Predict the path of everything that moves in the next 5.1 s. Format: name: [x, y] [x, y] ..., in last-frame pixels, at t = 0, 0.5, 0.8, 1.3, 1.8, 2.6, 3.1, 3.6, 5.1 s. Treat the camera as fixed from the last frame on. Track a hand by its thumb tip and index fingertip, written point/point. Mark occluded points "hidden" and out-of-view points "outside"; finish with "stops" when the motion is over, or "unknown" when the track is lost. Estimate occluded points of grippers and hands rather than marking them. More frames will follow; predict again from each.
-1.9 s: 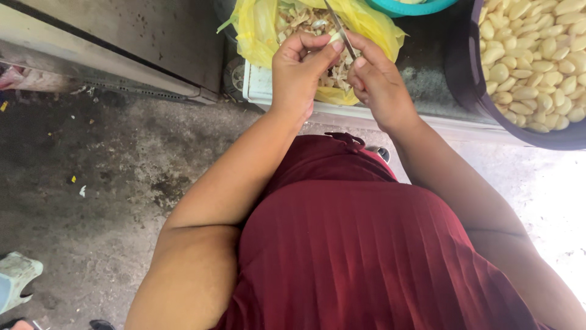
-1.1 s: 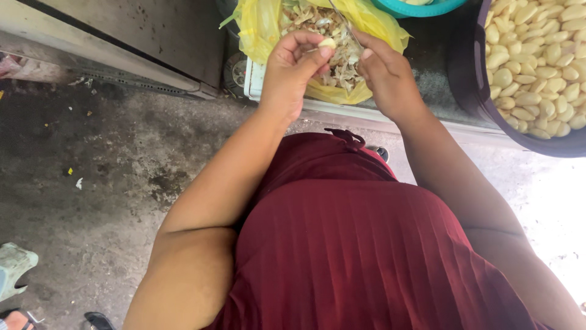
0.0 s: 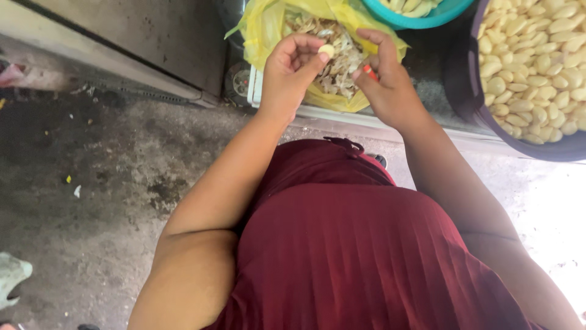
knife with orange handle: [361, 58] [445, 109] outside outside outside outside [580, 71] outside [430, 98]
left hand: [325, 57]/[321, 42] [405, 19]/outside [526, 85]/[558, 57] [524, 60]/[542, 43] [525, 49]/[537, 32] [535, 85]/[557, 53] [396, 20]/[397, 5] [445, 25]/[452, 19] [414, 92]/[410, 75]
right hand: [356, 75]/[363, 34] [440, 129]/[472, 80] [574, 135]/outside outside outside [570, 93]/[558, 46] [563, 95]/[571, 50] [577, 112]/outside [441, 116]/[434, 78]

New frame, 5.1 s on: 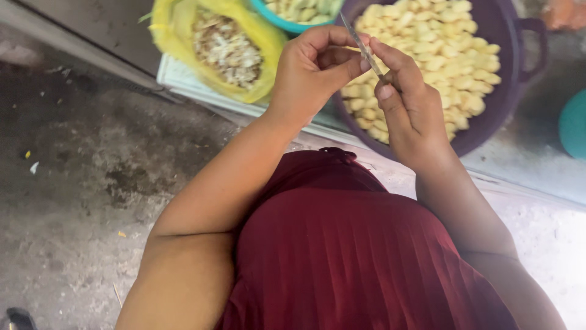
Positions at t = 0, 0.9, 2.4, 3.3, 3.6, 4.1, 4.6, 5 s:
knife with orange handle: [375, 67] hidden [536, 114] [540, 95] [536, 97] [521, 97] [521, 48] [492, 33]
peeled garlic clove: [365, 52] [217, 39] hidden hidden hidden hidden hidden hidden
peeled garlic clove: hidden hidden hidden hidden hidden hidden [445, 56] outside
peeled garlic clove: hidden hidden hidden hidden hidden hidden [465, 70] [450, 63]
left hand: [362, 63]/[359, 44] [209, 41]/[210, 26] outside [466, 44]/[468, 47] [475, 40]/[467, 42] [477, 58]/[480, 55] [457, 72]/[472, 52] outside
right hand: [385, 86]/[379, 46] [273, 65]/[263, 40] [525, 136]/[553, 94] [531, 119]/[554, 71] [524, 122]/[545, 78] [506, 116]/[531, 74] [474, 72]/[522, 21] [468, 60]/[479, 17]

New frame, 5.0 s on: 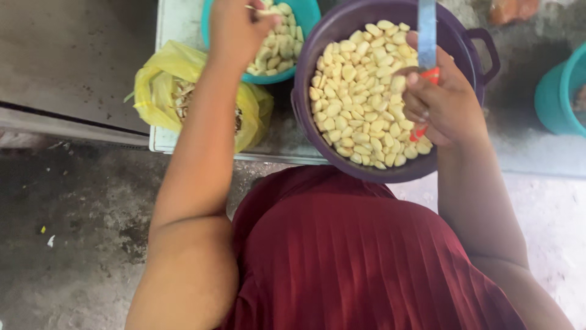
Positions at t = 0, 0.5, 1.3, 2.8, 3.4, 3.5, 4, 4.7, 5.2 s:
knife with orange handle: [427, 53] [439, 50] [380, 29] [485, 92] [414, 99] [394, 100] [271, 113] [259, 107] [245, 113]
peeled garlic clove: [267, 13] [274, 22] [311, 56] hidden hidden hidden hidden hidden hidden
peeled garlic clove: [398, 83] [434, 76] [357, 50] hidden hidden hidden hidden hidden hidden
peeled garlic clove: hidden hidden hidden hidden [401, 78] [380, 78] [260, 99] [241, 99] [240, 96]
left hand: [281, 18]/[263, 9] [286, 33]/outside [317, 73]/[314, 10] unknown
right hand: [411, 80]/[414, 40] [439, 76]/[410, 42] [367, 41]/[358, 15] [483, 109]/[483, 67] [425, 114]/[418, 75] [400, 115]/[395, 78] [283, 124]/[266, 95] [266, 117]/[250, 93] [254, 125]/[235, 98]

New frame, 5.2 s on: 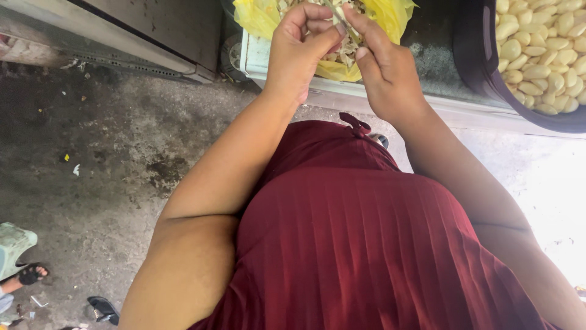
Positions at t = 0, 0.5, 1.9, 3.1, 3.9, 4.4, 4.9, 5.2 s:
knife with orange handle: [356, 34] [361, 33] [359, 26] [359, 23] [359, 21] [359, 26] [377, 15] [359, 22]
left hand: [339, 29]/[330, 16] [341, 28]/[336, 14] [339, 26]/[336, 10] [345, 28]/[341, 6] [347, 28]/[341, 8] [350, 27]/[339, 5] [343, 22]/[340, 4] [339, 20]/outside
right hand: [362, 52]/[350, 10] [372, 47]/[352, 11] [369, 38]/[350, 11] [369, 35]/[351, 9] [371, 34]/[351, 11] [370, 39]/[354, 9] [383, 26]/outside [369, 38]/[358, 2]

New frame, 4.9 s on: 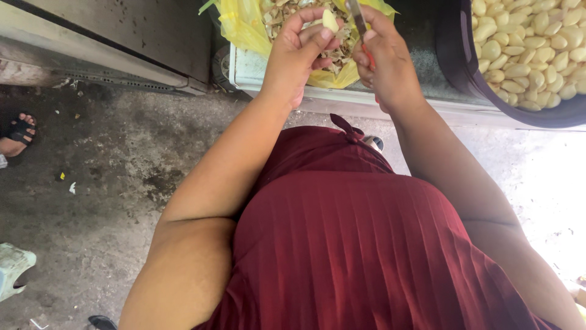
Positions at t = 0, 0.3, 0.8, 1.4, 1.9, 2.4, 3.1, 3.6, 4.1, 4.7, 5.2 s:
knife with orange handle: [361, 25] [344, 32] [347, 34] [352, 28] [356, 22] [403, 43] [483, 77] outside outside outside [494, 32]
peeled garlic clove: [330, 21] [329, 19] [325, 19] [327, 18] [324, 20] [311, 20] hidden hidden hidden hidden hidden
peeled garlic clove: hidden hidden hidden hidden hidden hidden hidden hidden hidden [581, 14] [475, 11]
left hand: [329, 32]/[326, 15] [325, 31]/[324, 9] [324, 25]/[320, 22] [323, 24]/[322, 21] [320, 26]/[319, 16] [312, 32]/[306, 8] outside unknown
right hand: [367, 35]/[350, 10] [355, 47]/[343, 12] [353, 47]/[344, 12] [360, 35]/[340, 18] [363, 33]/[348, 11] [366, 39]/[363, 3] [464, 100]/[501, 33] outside outside outside [502, 52]/outside

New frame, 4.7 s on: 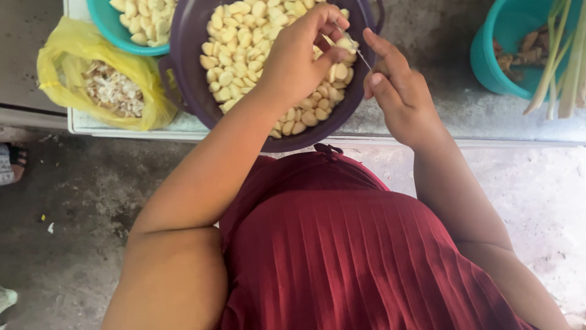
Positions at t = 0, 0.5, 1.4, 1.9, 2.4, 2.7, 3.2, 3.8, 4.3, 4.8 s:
knife with orange handle: [367, 64] [240, 73] [146, 86] [150, 92] [182, 99] [203, 104] [243, 113] [407, 86] [435, 85] [375, 62]
peeled garlic clove: [345, 46] [231, 55] [145, 84] [150, 82] [149, 82] [141, 77] hidden hidden hidden hidden
left hand: [346, 56]/[339, 29] [235, 65]/[227, 46] [143, 89]/[142, 77] [152, 91]/[146, 74] [147, 89]/[137, 58] [144, 84]/[129, 59] [175, 11]/outside [347, 51]/[362, 26] [346, 23]/[354, 21] [337, 59]/[340, 46]
right hand: [374, 77]/[370, 34] [255, 88]/[232, 46] [158, 101]/[142, 73] [156, 106]/[141, 77] [175, 88]/[167, 66] [184, 94]/[179, 63] [236, 133]/[238, 83] [392, 106]/[424, 61] [420, 102]/[433, 53] [384, 81]/[370, 49]

